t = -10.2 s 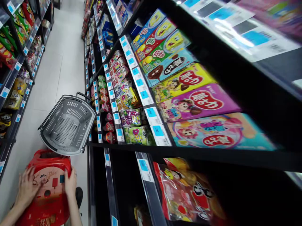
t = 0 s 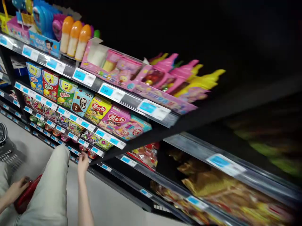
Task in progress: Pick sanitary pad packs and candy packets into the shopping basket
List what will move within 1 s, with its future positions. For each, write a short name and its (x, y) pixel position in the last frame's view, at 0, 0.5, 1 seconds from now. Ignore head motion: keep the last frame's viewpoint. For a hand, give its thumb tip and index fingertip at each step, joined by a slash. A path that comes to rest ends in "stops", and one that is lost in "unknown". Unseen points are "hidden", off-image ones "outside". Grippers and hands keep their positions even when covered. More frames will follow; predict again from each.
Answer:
red plastic gift box: (27, 195) (34, 196) hidden
left hand: (29, 181)/(30, 181) (54, 172)/(58, 171) (91, 142)/(99, 138)
right hand: (78, 152)/(80, 151) (97, 147)/(99, 144) (101, 146)/(103, 144)

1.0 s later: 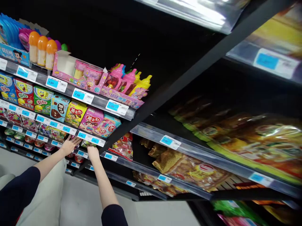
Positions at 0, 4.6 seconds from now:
stack of green candy packets: (88, 145) (10, 202)
left hand: (76, 147)/(83, 141) (6, 187)/(9, 174)
right hand: (86, 149)/(88, 147) (23, 186)/(29, 184)

